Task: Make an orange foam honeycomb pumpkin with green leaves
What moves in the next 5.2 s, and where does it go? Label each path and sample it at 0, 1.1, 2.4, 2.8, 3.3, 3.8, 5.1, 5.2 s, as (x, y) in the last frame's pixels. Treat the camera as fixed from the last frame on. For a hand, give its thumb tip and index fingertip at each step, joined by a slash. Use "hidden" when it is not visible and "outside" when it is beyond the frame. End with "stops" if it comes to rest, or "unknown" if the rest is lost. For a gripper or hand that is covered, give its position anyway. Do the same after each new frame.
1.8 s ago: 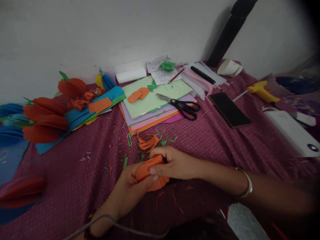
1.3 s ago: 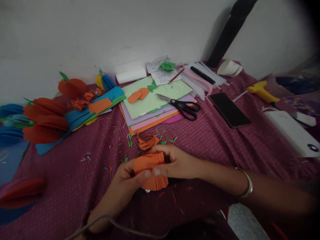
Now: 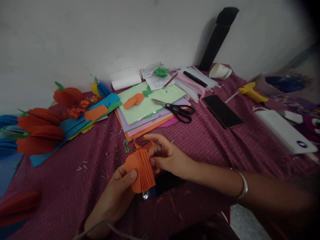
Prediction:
stack of orange foam cutouts: (143, 171) (146, 175) (147, 177) (149, 178) (149, 177) (151, 180) stops
left hand: (139, 170)/(146, 163) (143, 176)/(148, 166) (144, 179)/(149, 169) (145, 179)/(150, 171) (146, 182)/(149, 176) (148, 183)/(152, 174) (153, 185)/(156, 177) (153, 185)/(155, 178)
right hand: (147, 165)/(145, 146) (147, 164)/(149, 168) (149, 163)/(153, 169) (150, 161)/(156, 169) (145, 176)/(150, 167) (146, 167)/(153, 172) (145, 164)/(150, 170) (146, 162)/(152, 170)

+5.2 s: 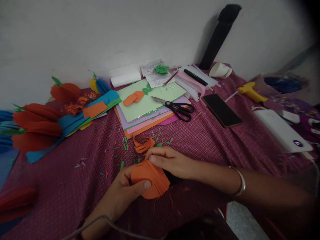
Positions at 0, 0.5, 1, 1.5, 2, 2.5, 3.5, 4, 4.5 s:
left hand: (153, 182)/(155, 175) (154, 181)/(156, 175) (155, 181)/(156, 175) (156, 181)/(156, 176) (157, 182)/(157, 175) (157, 181)/(157, 175) (149, 187)/(152, 182) (148, 184)/(152, 176) (147, 177)/(151, 169)
right hand: (146, 159)/(152, 167) (146, 159)/(155, 166) (145, 160)/(153, 167) (144, 160)/(153, 166) (144, 160)/(152, 167) (145, 161)/(148, 165) (147, 178)/(151, 174) (150, 170)/(150, 168) (146, 173)/(151, 170)

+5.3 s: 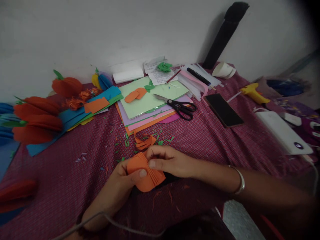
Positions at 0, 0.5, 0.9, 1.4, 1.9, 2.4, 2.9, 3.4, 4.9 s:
stack of orange foam cutouts: (148, 173) (147, 172) (148, 172) (148, 173) (147, 172) (147, 174) (149, 173) (148, 173) (148, 164)
right hand: (146, 166)/(151, 165) (147, 176)/(151, 166) (147, 170)/(152, 165) (146, 171)/(153, 166) (145, 178)/(152, 167) (146, 181)/(150, 169) (147, 161)/(152, 167) (151, 169)/(150, 167) (155, 156)/(150, 161)

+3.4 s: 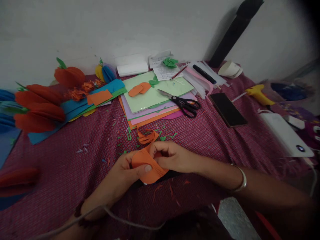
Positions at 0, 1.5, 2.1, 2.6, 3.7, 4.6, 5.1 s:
stack of orange foam cutouts: (151, 166) (151, 157) (151, 159) (151, 156) (167, 133) (148, 146) (154, 133)
stack of orange foam cutouts: hidden hidden hidden hidden (90, 164) (129, 157) (110, 146)
left hand: (153, 168)/(154, 161) (151, 161)/(153, 158) (150, 162)/(153, 159) (150, 159)/(151, 160) (98, 168)/(93, 169) (137, 159)/(131, 156) (114, 146)/(113, 143)
right hand: (154, 163)/(154, 161) (158, 150)/(153, 155) (159, 153)/(155, 160) (156, 153)/(155, 157) (164, 139)/(161, 114) (154, 147)/(153, 148) (161, 132)/(155, 130)

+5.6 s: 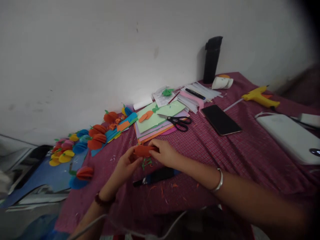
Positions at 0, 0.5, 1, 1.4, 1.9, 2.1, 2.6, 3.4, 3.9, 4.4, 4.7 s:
stack of orange foam cutouts: (143, 151) (146, 145) (147, 148) (149, 151) (149, 150) (149, 150) (149, 151) (153, 143) (175, 139) (177, 141) (176, 141)
left hand: (144, 157)/(142, 149) (146, 150)/(147, 150) (147, 154)/(147, 147) (150, 157)/(150, 152) (144, 152)/(146, 155) (148, 154)/(144, 161) (148, 155)/(149, 155) (146, 152)/(146, 143) (172, 137)/(171, 133) (174, 142)/(172, 142) (174, 145)/(172, 142)
right hand: (151, 151)/(148, 150) (148, 148)/(148, 149) (153, 147)/(151, 149) (153, 155)/(151, 154) (152, 149)/(149, 148) (154, 151)/(152, 151) (152, 156)/(152, 156) (160, 143)/(163, 144) (181, 141)/(182, 143) (182, 143)/(182, 142) (181, 144)/(182, 144)

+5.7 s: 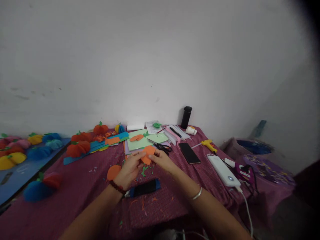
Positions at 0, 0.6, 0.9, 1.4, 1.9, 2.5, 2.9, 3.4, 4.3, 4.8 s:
stack of orange foam cutouts: (148, 155) (152, 156) (165, 157) (164, 160) (163, 158) (163, 161) (166, 156) (168, 160) (157, 158) (151, 160)
left hand: (146, 152)/(148, 152) (152, 158)/(151, 160) (167, 155)/(166, 154) (165, 160)/(165, 161) (166, 162)/(166, 159) (166, 157)/(166, 160) (169, 158)/(170, 159) (166, 161)/(171, 159) (157, 159)/(157, 160) (153, 159)/(154, 158)
right hand: (147, 155)/(146, 156) (152, 162)/(157, 164) (166, 159)/(169, 161) (165, 163)/(165, 163) (165, 163)/(165, 164) (164, 161)/(166, 165) (169, 158)/(169, 161) (170, 160)/(169, 162) (155, 160)/(153, 158) (150, 163)/(148, 162)

